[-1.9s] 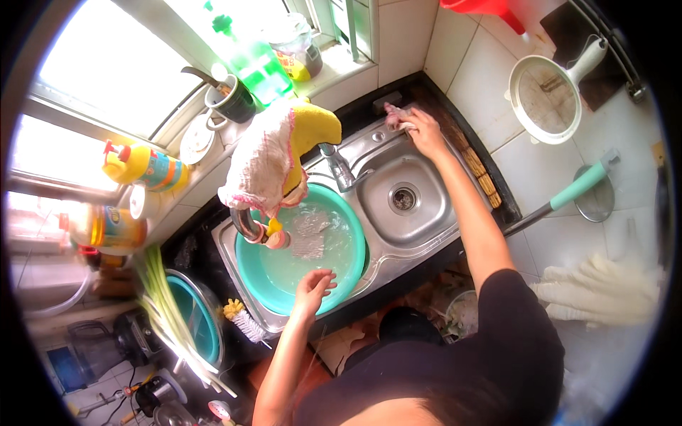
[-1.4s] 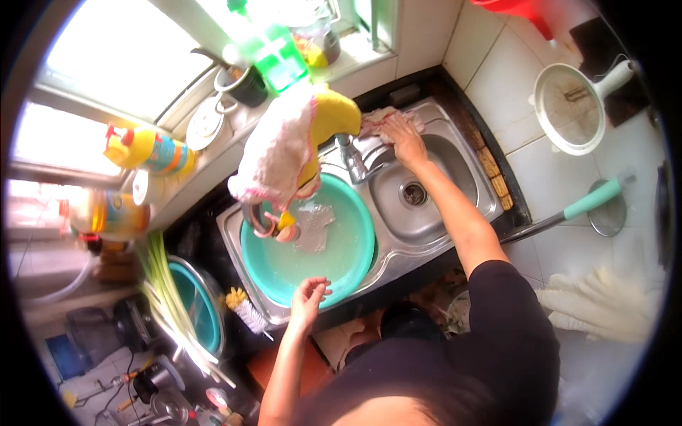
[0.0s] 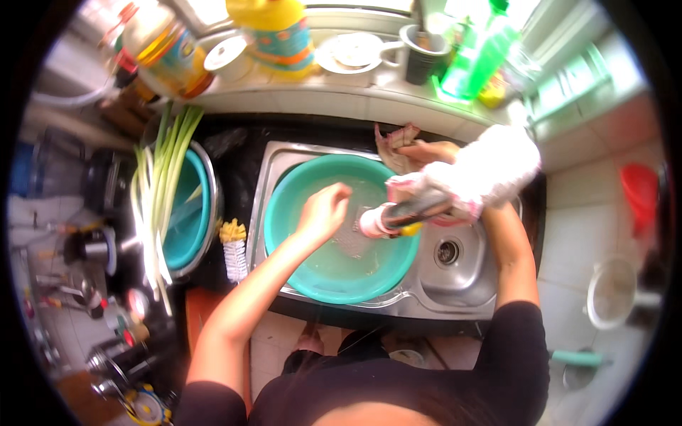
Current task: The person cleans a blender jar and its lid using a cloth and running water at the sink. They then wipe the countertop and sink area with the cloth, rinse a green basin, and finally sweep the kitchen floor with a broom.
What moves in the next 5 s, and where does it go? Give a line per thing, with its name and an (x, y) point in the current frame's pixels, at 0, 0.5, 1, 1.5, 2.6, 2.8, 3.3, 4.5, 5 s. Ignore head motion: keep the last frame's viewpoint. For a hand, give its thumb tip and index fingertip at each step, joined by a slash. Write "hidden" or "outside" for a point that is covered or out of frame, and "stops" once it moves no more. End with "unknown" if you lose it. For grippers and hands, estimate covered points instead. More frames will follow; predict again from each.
pink dishcloth: (396, 145) (398, 152) (257, 134) (242, 185) (238, 189) (231, 231) (210, 279) (272, 181) (253, 227)
bottle brush with yellow tip: (234, 251) (234, 251) (232, 249) (229, 246) (224, 286) (212, 309) (203, 334) (217, 250) (217, 250)
left hand: (344, 202)/(346, 196) (399, 169)/(404, 161) (266, 143)/(266, 140) (248, 238)/(242, 230) (229, 291)/(212, 270) (217, 316)/(204, 297) (209, 342)/(193, 322) (240, 292)/(227, 272) (238, 321)/(232, 308)
right hand: (460, 170)/(459, 160) (528, 207)/(525, 199) (510, 251)/(506, 241) (308, 260)/(297, 252) (244, 195)/(234, 180) (232, 236)/(225, 222) (224, 272)/(214, 260) (295, 175)/(283, 160) (263, 239)/(269, 226)

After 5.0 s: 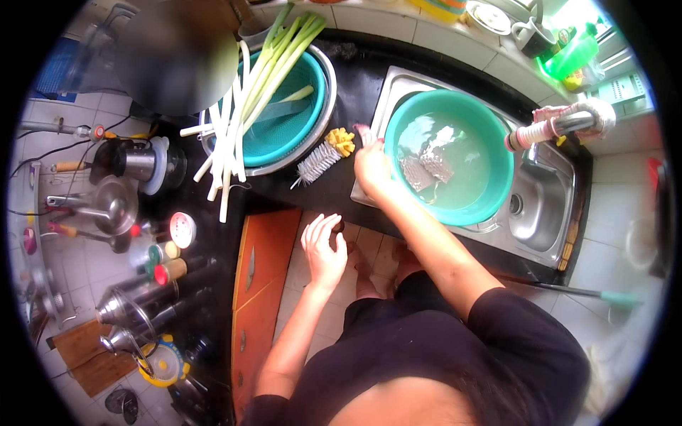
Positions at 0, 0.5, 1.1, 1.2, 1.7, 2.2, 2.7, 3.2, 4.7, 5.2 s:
pink dishcloth: (365, 138) (405, 212) (438, 76) (471, 87) (503, 167) (495, 224) (482, 237) (443, 179) (349, 163) (349, 163)
black blender lid: hidden hidden hidden hidden hidden hidden hidden (191, 360) (182, 376) (145, 414)
left hand: (339, 236)/(337, 219) (357, 228)/(358, 213) (357, 235)/(358, 223) (362, 229)/(362, 216) (367, 228)/(370, 215) (385, 244)/(393, 232) (360, 255)/(364, 243) (331, 284)/(329, 275) (209, 348)/(182, 346) (188, 407)/(157, 378)
right hand: (366, 156)/(374, 144) (420, 219)/(413, 215) (444, 85)/(441, 83) (476, 88)/(469, 88) (500, 181)/(504, 168) (507, 216)/(504, 212) (480, 217)/(479, 220) (444, 161)/(443, 164) (343, 254)/(323, 240) (321, 286)/(302, 273)

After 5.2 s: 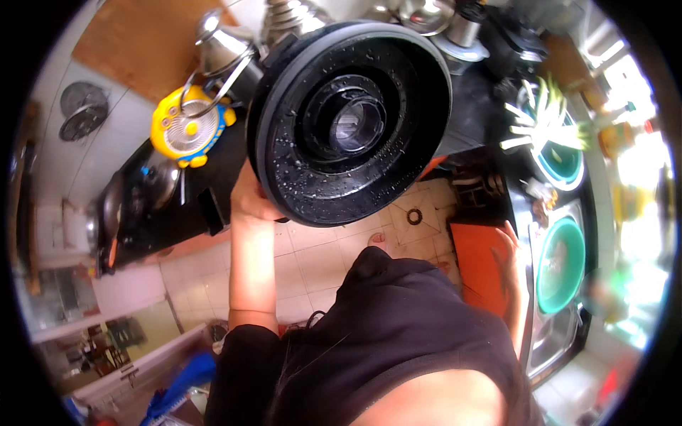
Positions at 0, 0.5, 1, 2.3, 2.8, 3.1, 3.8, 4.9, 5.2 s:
black blender lid: (352, 124) (605, 204) (595, 266) (598, 260) (592, 275) (588, 281) (581, 290) (577, 291) (582, 285)
silver scouring pad: hidden hidden hidden hidden (562, 273) (579, 264) (573, 267) (584, 270) (568, 285)
left hand: (285, 214)/(293, 124) (488, 184)/(498, 142) (580, 259)/(590, 239) (580, 252)/(588, 236) (580, 267)/(589, 257) (572, 267)/(576, 263) (565, 270)/(565, 272) (564, 274)/(564, 272) (563, 275)/(570, 268)
right hand: (496, 251)/(499, 232) (509, 288)/(516, 275) (568, 317)/(579, 317) (548, 269)/(547, 269) (560, 275)/(564, 265) (574, 265)/(575, 264) (568, 272)/(569, 270) (577, 272)/(581, 267) (570, 280)/(569, 283)

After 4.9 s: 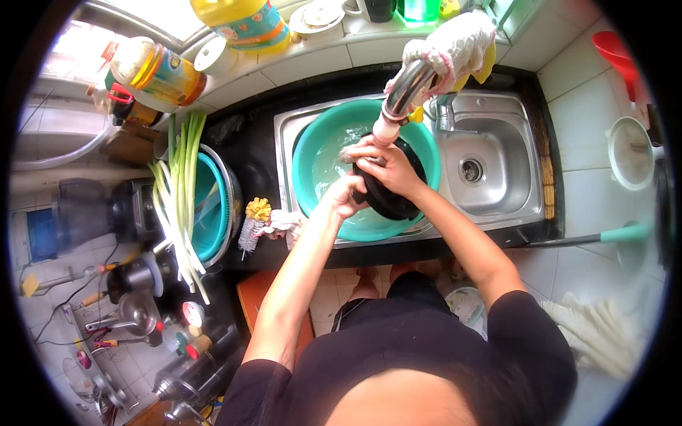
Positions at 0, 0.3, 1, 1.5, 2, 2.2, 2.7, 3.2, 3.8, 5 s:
black blender lid: (390, 179) (382, 162) (383, 164) (383, 158) (372, 146) (362, 165) (369, 151) (285, 146) (193, 132) (286, 218)
silver scouring pad: (356, 153) (407, 137) (368, 123) (369, 126) (410, 145) (428, 171) (418, 171) (418, 171) (418, 171) hidden
left hand: (364, 188)/(371, 165) (367, 186)/(367, 155) (358, 184)/(366, 166) (358, 182)/(363, 161) (348, 170)/(350, 146) (329, 192)/(338, 176) (347, 183)/(348, 152) (267, 200)/(253, 143) (175, 257)/(144, 181) (311, 252)/(290, 215)
right hand: (361, 164)/(353, 154) (403, 125)/(410, 121) (370, 144)/(367, 133) (369, 135)/(369, 128) (414, 160)/(403, 151) (434, 173)/(438, 156) (473, 117)/(464, 117) (425, 179)/(432, 158) (403, 198)/(407, 167) (378, 207)/(360, 170)

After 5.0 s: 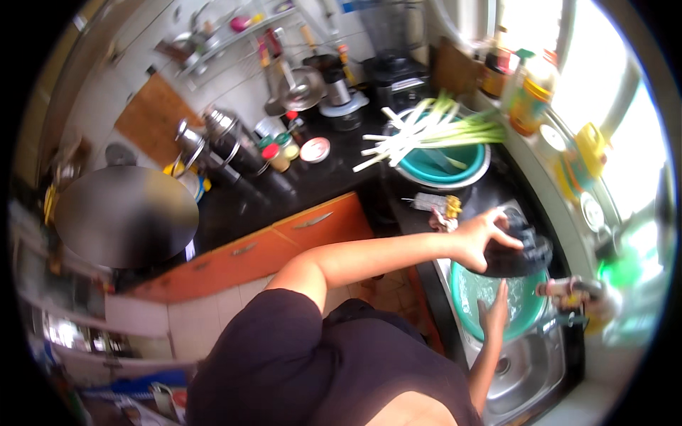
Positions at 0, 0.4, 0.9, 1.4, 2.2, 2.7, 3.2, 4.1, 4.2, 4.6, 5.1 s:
black blender lid: (514, 245) (437, 182) (323, 141) (281, 119) hidden hidden hidden hidden hidden hidden hidden
smartphone: (190, 250) (190, 250) (190, 250) (190, 250) (190, 250) (190, 250) (190, 250) (163, 219) (162, 218) (152, 211) (147, 248)
left hand: (490, 268)/(517, 248) (411, 219)/(438, 184) (328, 170)/(314, 130) (288, 147)/(293, 121) (283, 253)/(285, 252) (275, 259)/(276, 257) (212, 259)/(207, 262) (172, 224)/(147, 217) (171, 223)/(146, 217) (163, 213)/(136, 212) (158, 253)/(137, 257)
right hand: (480, 304)/(505, 280) (462, 295)/(474, 270) (322, 185)/(332, 187) (343, 145)/(337, 153) outside/(432, 0) (461, 20)/(467, 22) (396, 113)/(387, 112) (312, 180)/(319, 184) (312, 180)/(319, 184) (322, 178)/(328, 181) (315, 191)/(319, 196)

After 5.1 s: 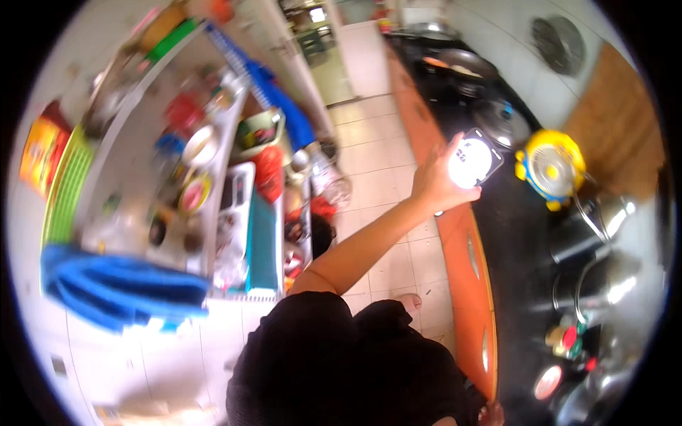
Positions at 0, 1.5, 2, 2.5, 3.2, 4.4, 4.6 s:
left hand: (470, 190)/(453, 135) (246, 117)/(239, 114) (396, 204)/(399, 201) (372, 273)/(370, 281) (386, 281)/(384, 285) (392, 296)/(388, 302) (394, 292)/(392, 296)
right hand: (503, 403)/(496, 405) (469, 352)/(466, 354) (472, 374)/(494, 378) (489, 365)/(516, 348) (493, 365)/(519, 348) stops

